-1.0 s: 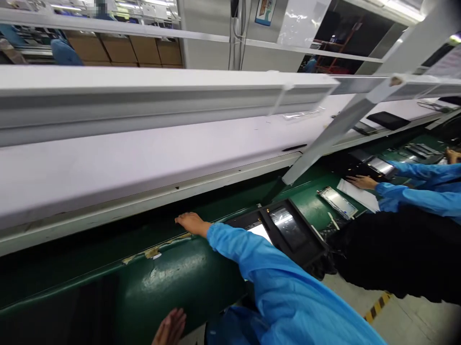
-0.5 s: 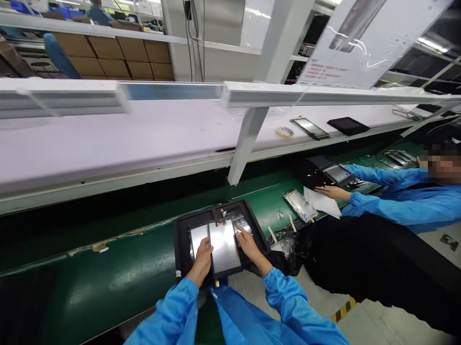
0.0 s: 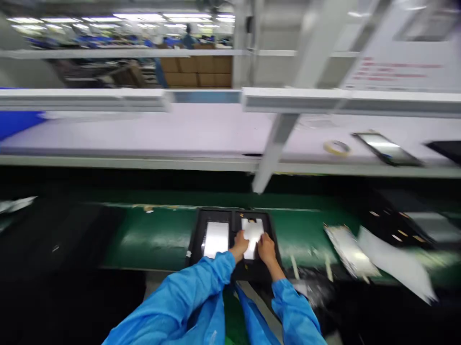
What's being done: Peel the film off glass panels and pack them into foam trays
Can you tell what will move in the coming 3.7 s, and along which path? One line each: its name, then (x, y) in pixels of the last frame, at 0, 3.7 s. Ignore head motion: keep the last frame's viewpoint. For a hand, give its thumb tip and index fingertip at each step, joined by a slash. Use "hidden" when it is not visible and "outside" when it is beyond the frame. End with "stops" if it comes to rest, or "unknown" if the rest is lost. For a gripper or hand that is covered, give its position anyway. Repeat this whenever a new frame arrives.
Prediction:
glass panel with film: (252, 238) (249, 247)
left hand: (251, 245)/(248, 233) (212, 316)/(214, 308)
right hand: (261, 245)/(260, 238) (258, 254)/(259, 244)

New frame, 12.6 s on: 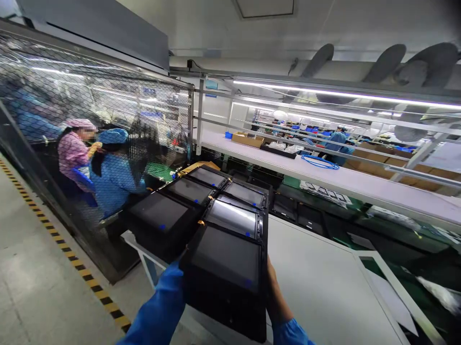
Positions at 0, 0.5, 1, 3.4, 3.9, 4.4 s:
stack of black foam trays filled with panels: (229, 247) (217, 247) (216, 242) hidden hidden hidden
right hand: (261, 246)/(252, 253) (254, 251)/(245, 252) (260, 247)/(259, 244) unknown

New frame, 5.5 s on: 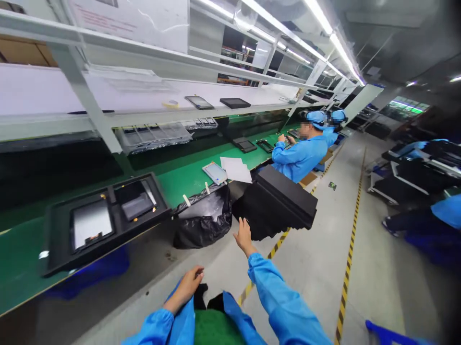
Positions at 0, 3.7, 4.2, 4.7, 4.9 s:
left hand: (206, 276)/(207, 272) (82, 311)/(93, 298) unknown
right hand: (236, 234)/(240, 219) (38, 232)/(22, 230) outside outside (30, 197)/(49, 189)

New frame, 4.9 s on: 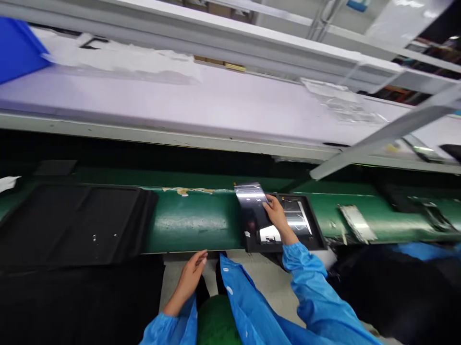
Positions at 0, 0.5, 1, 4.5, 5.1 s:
glass panel with film: (253, 204) (280, 227) (280, 227) hidden hidden
empty black foam tray: (76, 223) (76, 223) (76, 223) (278, 216) (278, 216)
left hand: (206, 259)/(208, 252) (270, 236)/(261, 224) (263, 234)/(261, 223) (253, 216)/(251, 215) (256, 221)/(254, 220)
right hand: (263, 203)/(264, 196) (278, 226)/(278, 221) (273, 230)/(273, 223) (313, 228)/(314, 228) (313, 225)/(314, 228)

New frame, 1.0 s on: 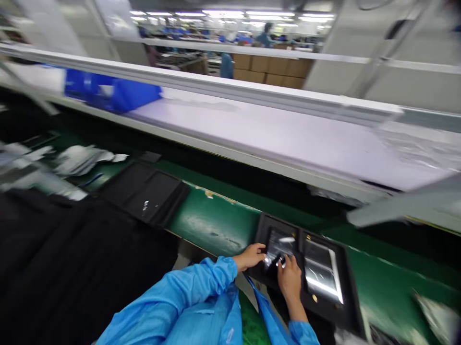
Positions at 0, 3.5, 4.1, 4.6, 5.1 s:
empty black foam tray: (140, 190) (294, 251) stops
left hand: (264, 255)/(266, 245) (262, 236)/(260, 236) (263, 243)/(262, 241) (264, 239)/(262, 239) (262, 236)/(260, 236)
right hand: (279, 260)/(283, 254) (340, 286)/(342, 287) (340, 282)/(342, 286) stops

